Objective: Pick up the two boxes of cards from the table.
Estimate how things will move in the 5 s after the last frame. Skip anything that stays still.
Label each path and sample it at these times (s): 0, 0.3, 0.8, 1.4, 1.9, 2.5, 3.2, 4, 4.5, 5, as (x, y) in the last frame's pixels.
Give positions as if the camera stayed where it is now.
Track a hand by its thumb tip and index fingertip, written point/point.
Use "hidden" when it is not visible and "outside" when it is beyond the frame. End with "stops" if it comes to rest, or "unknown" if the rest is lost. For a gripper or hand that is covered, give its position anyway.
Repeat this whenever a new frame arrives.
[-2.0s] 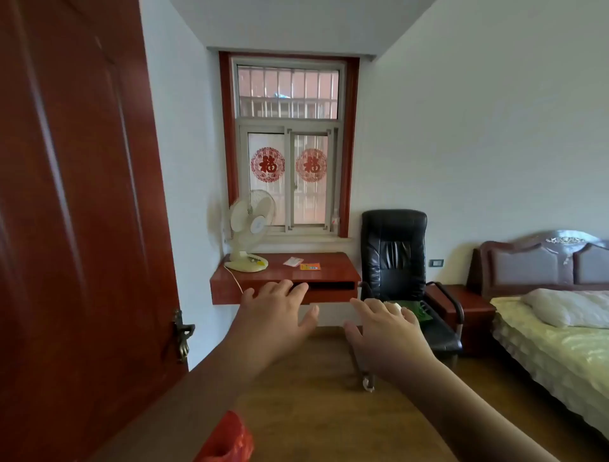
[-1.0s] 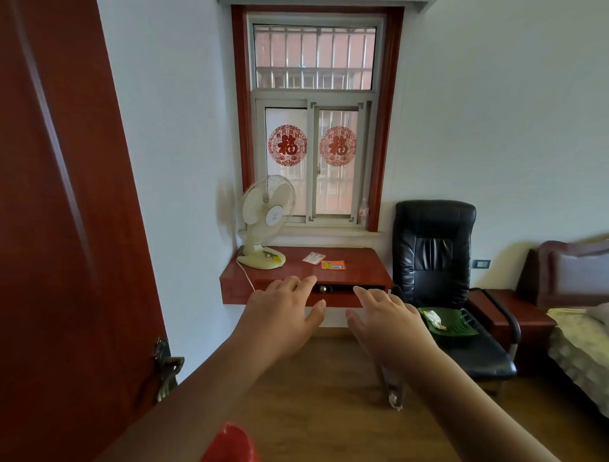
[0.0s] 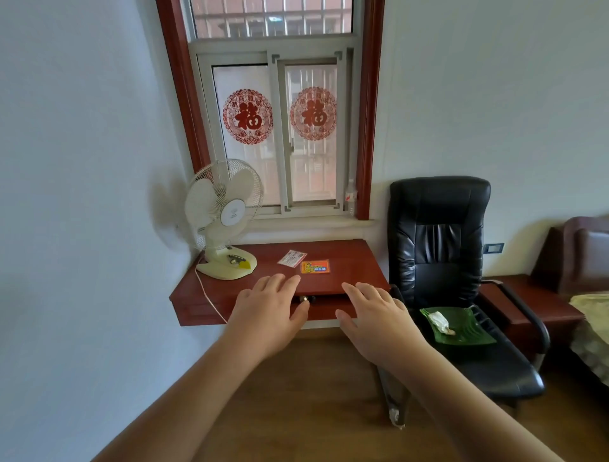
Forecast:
orange card packet: (315, 267) (315, 267) (315, 267) (315, 267) (315, 267) (315, 267) (315, 267) (315, 266) (315, 263) (318, 254)
left hand: (306, 297)/(298, 269) (304, 275)/(296, 254) (276, 246)/(273, 237) (291, 240)/(288, 235) (298, 240)/(294, 237) (292, 244)/(292, 242) (295, 258)/(296, 258) (293, 258)/(282, 258) (292, 258)/(285, 258) (289, 253)/(288, 252)
right hand: (335, 306)/(343, 276) (324, 282)/(331, 260) (298, 254)/(304, 241) (309, 248)/(314, 240) (317, 245)/(319, 241) (311, 251)/(314, 248) (308, 261)/(309, 255) (309, 267)/(316, 260) (314, 261)/(318, 259) (317, 253)/(318, 256)

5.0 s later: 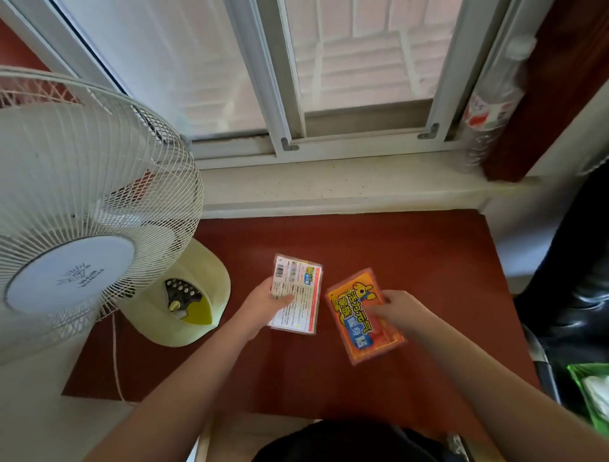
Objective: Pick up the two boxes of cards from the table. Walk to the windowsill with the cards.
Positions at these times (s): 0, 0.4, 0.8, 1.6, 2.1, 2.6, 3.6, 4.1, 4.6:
white printed card packet: (296, 294) (302, 309) (360, 354) outside outside hidden hidden hidden hidden
orange card packet: (365, 315) (379, 335) (445, 418) outside hidden hidden hidden hidden hidden
left hand: (293, 296)/(291, 283) (290, 300)/(300, 294) (346, 342)/(362, 339) outside outside unknown
right hand: (363, 306)/(365, 309) (384, 327)/(380, 328) (459, 412)/(455, 405) outside unknown

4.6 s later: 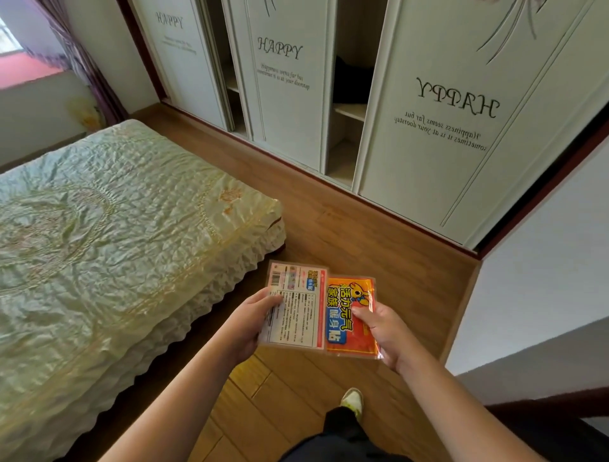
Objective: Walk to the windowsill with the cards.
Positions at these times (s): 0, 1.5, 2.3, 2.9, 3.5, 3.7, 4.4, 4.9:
white printed card packet: (294, 306) (313, 139) (325, 104) (283, 84) (264, 75) (258, 66) (230, 62) (194, 56)
orange card packet: (350, 316) (344, 143) (351, 102) (310, 81) (286, 70) (278, 63) (247, 58) (212, 50)
left hand: (280, 296)/(290, 291) (306, 135)/(308, 134) (319, 101)/(320, 101) (277, 81)/(278, 81) (259, 72)/(260, 74) (253, 63)/(254, 64) (225, 61)/(226, 61) (188, 55)/(189, 55)
right hand: (352, 307)/(346, 305) (345, 135)/(342, 138) (351, 97)/(349, 98) (311, 76)/(309, 78) (287, 65)/(284, 68) (279, 59)/(276, 61) (246, 53)/(244, 57) (211, 45)/(209, 49)

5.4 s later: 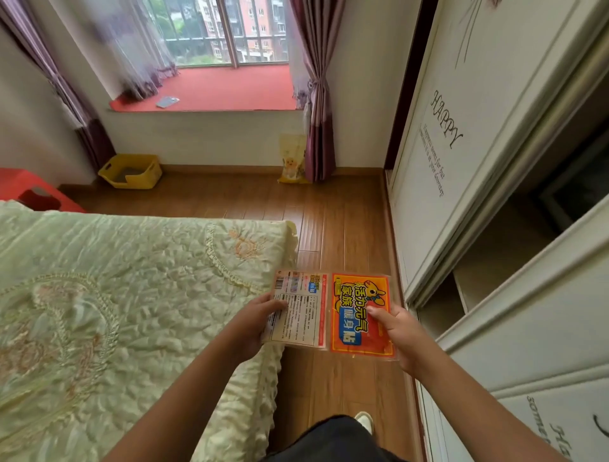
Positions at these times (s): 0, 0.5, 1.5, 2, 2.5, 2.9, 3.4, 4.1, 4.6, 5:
white printed card packet: (300, 310) (306, 248) (285, 156) (298, 123) (285, 110) (268, 97) (255, 82) (218, 83) (181, 78) (172, 81)
orange card packet: (362, 315) (358, 244) (322, 156) (331, 122) (313, 104) (294, 88) (279, 81) (238, 75) (201, 71) (191, 72)
left hand: (285, 305)/(294, 297) (293, 244)/(302, 239) (277, 153)/(282, 152) (292, 120)/(295, 120) (279, 107)/(282, 109) (263, 94)/(266, 96) (250, 81)/(252, 80) (213, 82)/(215, 83) (176, 77)/(178, 78) (167, 80)/(169, 80)
right hand: (367, 306)/(361, 302) (362, 236)/(357, 235) (324, 148)/(322, 151) (333, 116)/(330, 119) (314, 98)/(312, 101) (294, 82)/(293, 85) (278, 77)/(276, 81) (237, 71)/(235, 74) (199, 67)/(198, 71) (188, 68)/(187, 72)

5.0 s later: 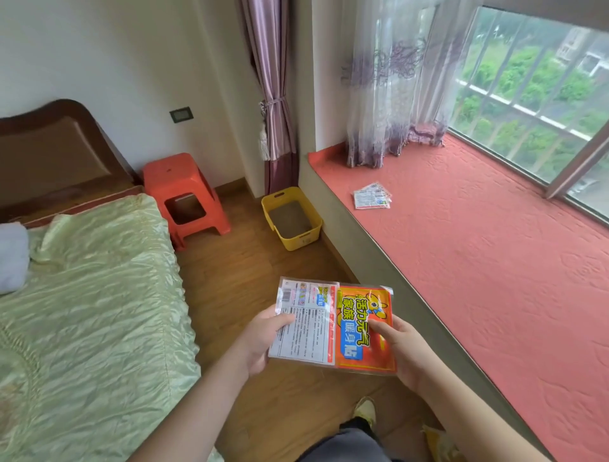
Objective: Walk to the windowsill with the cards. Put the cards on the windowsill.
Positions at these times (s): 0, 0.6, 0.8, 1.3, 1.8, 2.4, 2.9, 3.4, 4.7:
white printed card packet: (304, 321) (303, 239) (293, 219) (270, 175) (295, 155) (340, 133) (363, 130) (376, 150) (370, 196)
orange card packet: (365, 329) (353, 238) (338, 219) (310, 180) (330, 164) (370, 145) (385, 146) (388, 156) (383, 191)
small stack of white card packets: (372, 196) (372, 196) (372, 196) (372, 196) (372, 196) hidden hidden hidden (385, 204)
left hand: (292, 317)/(302, 309) (294, 236)/(301, 230) (285, 215)/(291, 210) (261, 171)/(268, 167) (289, 150)/(295, 149) (336, 126)/(342, 128) (362, 123)/(367, 127) (378, 139)/(381, 147) (366, 187)/(369, 186)
right hand: (368, 315)/(361, 314) (355, 228)/(349, 232) (342, 209)/(337, 213) (315, 173)/(312, 176) (335, 158)/(332, 161) (374, 140)/(370, 143) (387, 142)/(384, 143) (393, 152)/(389, 152) (383, 199)/(387, 209)

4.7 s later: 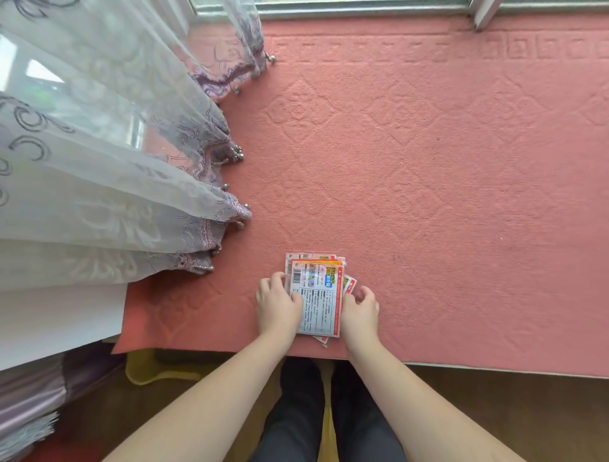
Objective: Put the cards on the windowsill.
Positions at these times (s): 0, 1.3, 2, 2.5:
orange card packet: (318, 263) (318, 261) (309, 263) (301, 259)
small stack of white card packets: (348, 284) (314, 255) (301, 258) (293, 271)
left hand: (291, 293)/(284, 275) (289, 288)/(284, 278) (281, 343)/(296, 343) (294, 333)/(303, 330)
right hand: (346, 290)/(357, 284) (336, 290)/(343, 283) (326, 259)/(315, 243) (326, 265)/(320, 247)

